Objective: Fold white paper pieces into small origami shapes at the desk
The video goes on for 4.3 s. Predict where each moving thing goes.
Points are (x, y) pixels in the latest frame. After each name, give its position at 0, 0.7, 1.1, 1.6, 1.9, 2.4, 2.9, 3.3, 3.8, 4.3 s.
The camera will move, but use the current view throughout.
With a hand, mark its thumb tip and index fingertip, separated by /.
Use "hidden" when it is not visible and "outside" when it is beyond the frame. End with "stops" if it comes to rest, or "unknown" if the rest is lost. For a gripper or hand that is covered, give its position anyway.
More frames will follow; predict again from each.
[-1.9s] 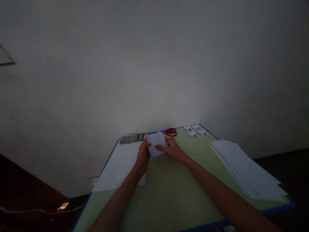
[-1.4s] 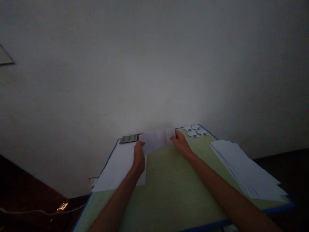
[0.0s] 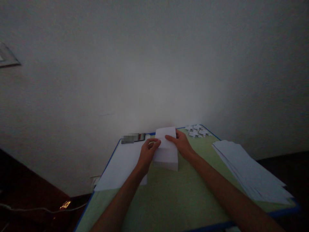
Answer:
small folded white paper: (166, 148) (163, 151) (163, 157) (158, 149) (158, 148) (162, 142) (162, 143) (162, 138) (161, 139) (160, 141)
right hand: (165, 136)/(166, 133) (163, 142)/(164, 137) (161, 140)/(158, 139) (160, 142)/(154, 138) (159, 145)/(155, 134) (165, 136)/(163, 126) (163, 137)/(162, 128) (164, 140)/(164, 127) (166, 135)/(166, 135) (163, 139)/(159, 134)

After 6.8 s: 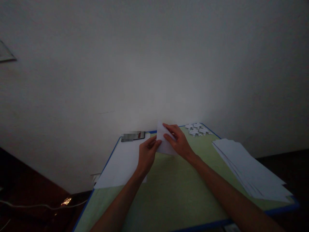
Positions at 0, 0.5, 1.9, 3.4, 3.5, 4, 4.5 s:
small folded white paper: (164, 140) (165, 142) (171, 152) (171, 151) (170, 150) (167, 145) (165, 144)
left hand: (162, 140)/(160, 135) (163, 141)/(162, 138) (167, 148)/(168, 147) (166, 147)/(166, 138) (165, 146)/(164, 137) (163, 143)/(159, 134) (161, 141)/(157, 133)
right hand: (165, 135)/(162, 125) (164, 135)/(165, 123) (173, 125)/(169, 129) (172, 126)/(170, 131) (170, 127)/(167, 130) (165, 134)/(165, 137) (165, 132)/(166, 140)

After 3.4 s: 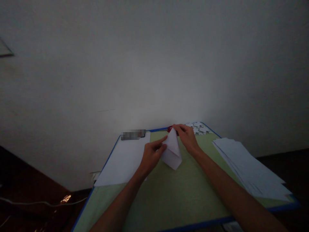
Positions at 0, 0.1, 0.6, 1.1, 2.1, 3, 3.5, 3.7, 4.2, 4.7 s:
small folded white paper: (172, 150) (171, 148) (168, 144) (166, 143) (165, 143) (167, 144) (172, 149) (172, 149) (173, 150) (170, 147)
left hand: (167, 146)/(167, 137) (166, 145)/(165, 135) (164, 141)/(160, 133) (162, 140)/(158, 132) (161, 140)/(156, 131) (163, 142)/(159, 133) (167, 146)/(165, 137) (167, 146)/(166, 137) (168, 147)/(168, 138) (165, 143)/(162, 134)
right hand: (173, 125)/(171, 130) (171, 126)/(168, 129) (166, 132)/(166, 136) (166, 130)/(167, 138) (167, 129)/(170, 140) (170, 127)/(171, 137) (170, 125)/(173, 135) (174, 122)/(176, 134) (173, 123)/(176, 134) (171, 126)/(172, 135)

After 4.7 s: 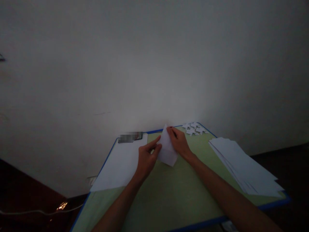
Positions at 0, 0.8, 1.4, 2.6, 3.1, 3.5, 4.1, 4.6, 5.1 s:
small folded white paper: (167, 148) (166, 146) (158, 139) (164, 145) (162, 139) (163, 139) (161, 148) (159, 147) (158, 146)
left hand: (162, 145)/(159, 136) (162, 142)/(162, 147) (154, 137)/(153, 137) (157, 141)/(156, 137) (153, 139)/(153, 134) (156, 142)/(158, 135) (153, 136)/(155, 133) (154, 136)/(153, 133) (154, 138)/(152, 132)
right hand: (168, 128)/(169, 137) (165, 130)/(169, 139) (157, 145)/(157, 128) (171, 133)/(171, 130) (168, 127)/(170, 124) (168, 126)/(167, 131) (162, 136)/(161, 137) (160, 135)/(158, 134) (159, 138)/(159, 133)

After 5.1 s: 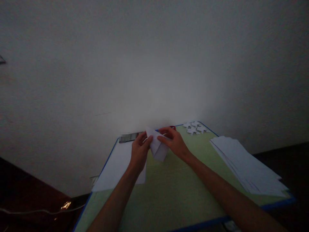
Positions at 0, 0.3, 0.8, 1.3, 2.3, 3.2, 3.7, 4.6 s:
left hand: (153, 137)/(151, 131) (154, 136)/(152, 132) (153, 136)/(152, 132) (146, 132)/(148, 130) (142, 131)/(144, 131) (139, 132)/(142, 133) (145, 132)/(146, 133) (146, 133)/(148, 134)
right hand: (158, 137)/(158, 132) (156, 138)/(157, 135) (157, 138)/(154, 133) (157, 139)/(153, 135) (159, 140)/(153, 138) (157, 141)/(152, 139) (159, 139)/(154, 137) (159, 138)/(154, 134)

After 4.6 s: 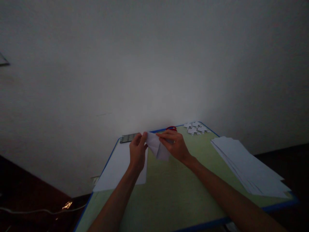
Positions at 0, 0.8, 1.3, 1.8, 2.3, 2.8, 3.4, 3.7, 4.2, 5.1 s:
small folded white paper: (157, 146) (158, 146) (157, 146) (158, 145) (158, 143) (158, 143) (161, 142) (162, 140) stops
left hand: (147, 133)/(148, 134) (148, 134)/(148, 137) (144, 133)/(143, 133) (150, 134)/(151, 137) (154, 137)/(154, 141) (154, 136)/(157, 142) (157, 139)/(155, 149) (161, 140)/(158, 150) (161, 141)/(158, 148) (155, 139)/(154, 141)
right hand: (159, 138)/(154, 135) (160, 138)/(155, 135) (160, 139)/(155, 137) (161, 137)/(156, 133) (161, 135)/(157, 131) (162, 135)/(158, 131) (164, 131)/(161, 128) (166, 131)/(162, 127) (167, 129)/(164, 125) (168, 131)/(170, 118)

